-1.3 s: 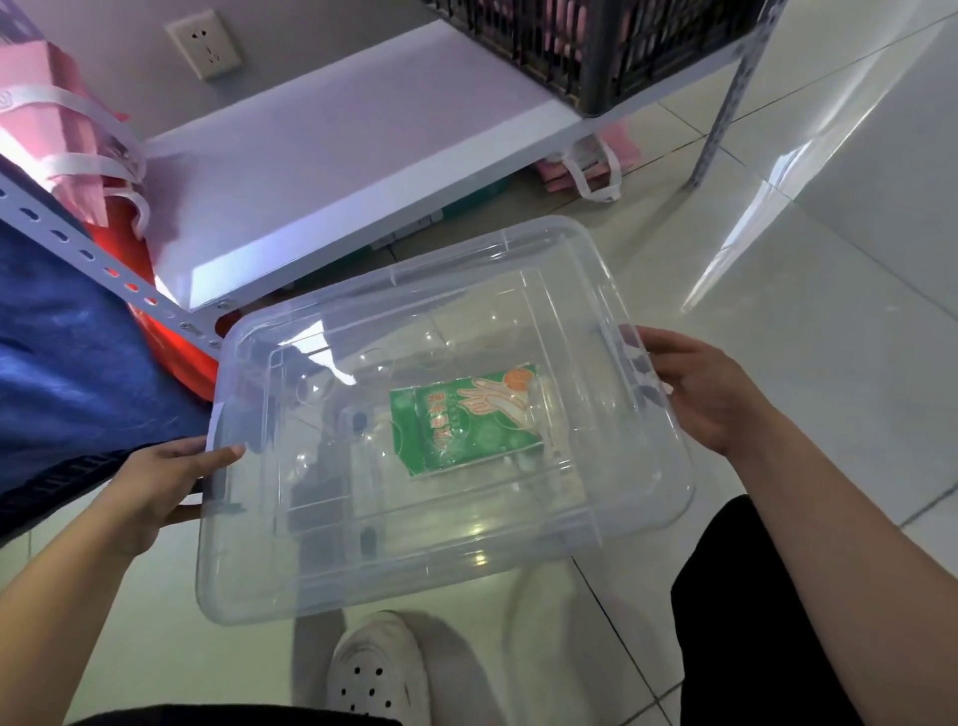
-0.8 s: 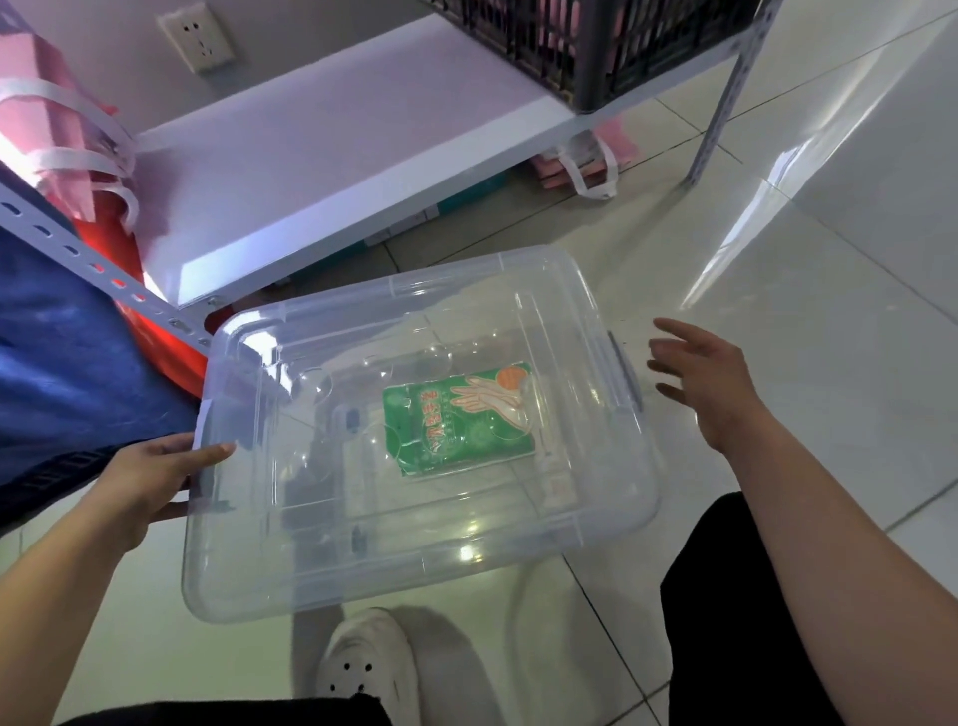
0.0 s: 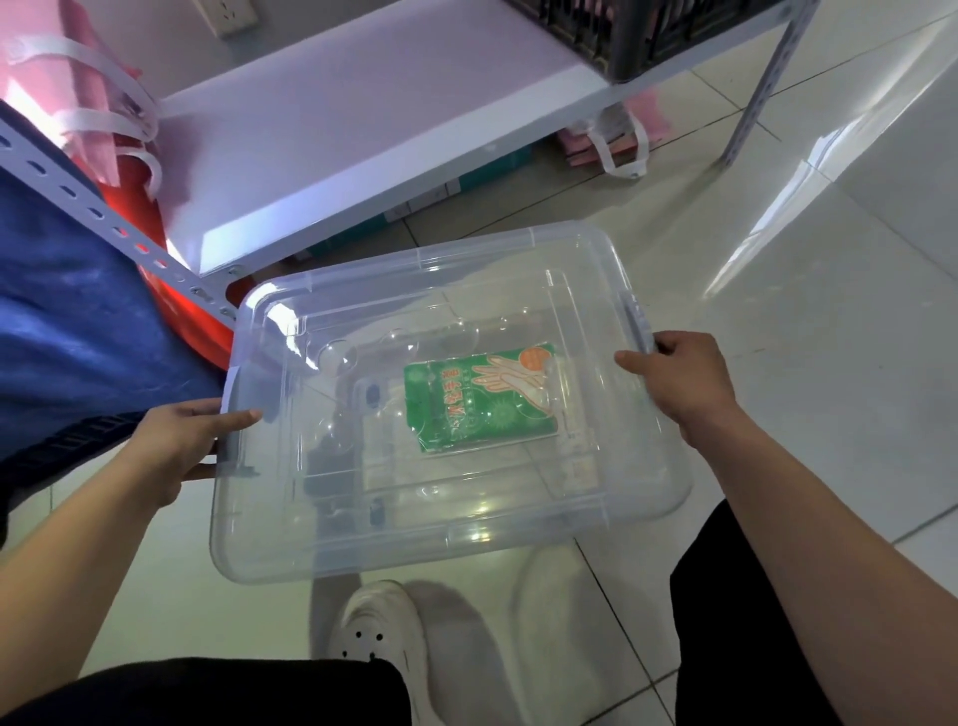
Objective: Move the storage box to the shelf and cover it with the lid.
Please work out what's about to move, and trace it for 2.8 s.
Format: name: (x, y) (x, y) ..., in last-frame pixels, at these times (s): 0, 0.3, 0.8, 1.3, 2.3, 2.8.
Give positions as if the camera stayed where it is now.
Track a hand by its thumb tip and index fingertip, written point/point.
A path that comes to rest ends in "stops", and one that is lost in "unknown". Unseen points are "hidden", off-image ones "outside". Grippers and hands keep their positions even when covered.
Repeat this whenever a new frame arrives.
clear plastic lid: (443, 398) (474, 397) (459, 273) (352, 9) outside outside
clear plastic storage box: (448, 419) (477, 415) (468, 322) (392, 125) (337, 39) (328, 3)
left hand: (264, 418)/(254, 409) (291, 414)/(288, 400) (178, 327)/(194, 301) outside (138, 98)/outside (97, 19)/outside
right hand: (614, 354)/(637, 372) (645, 350)/(662, 337) (756, 192)/(756, 141) outside outside outside

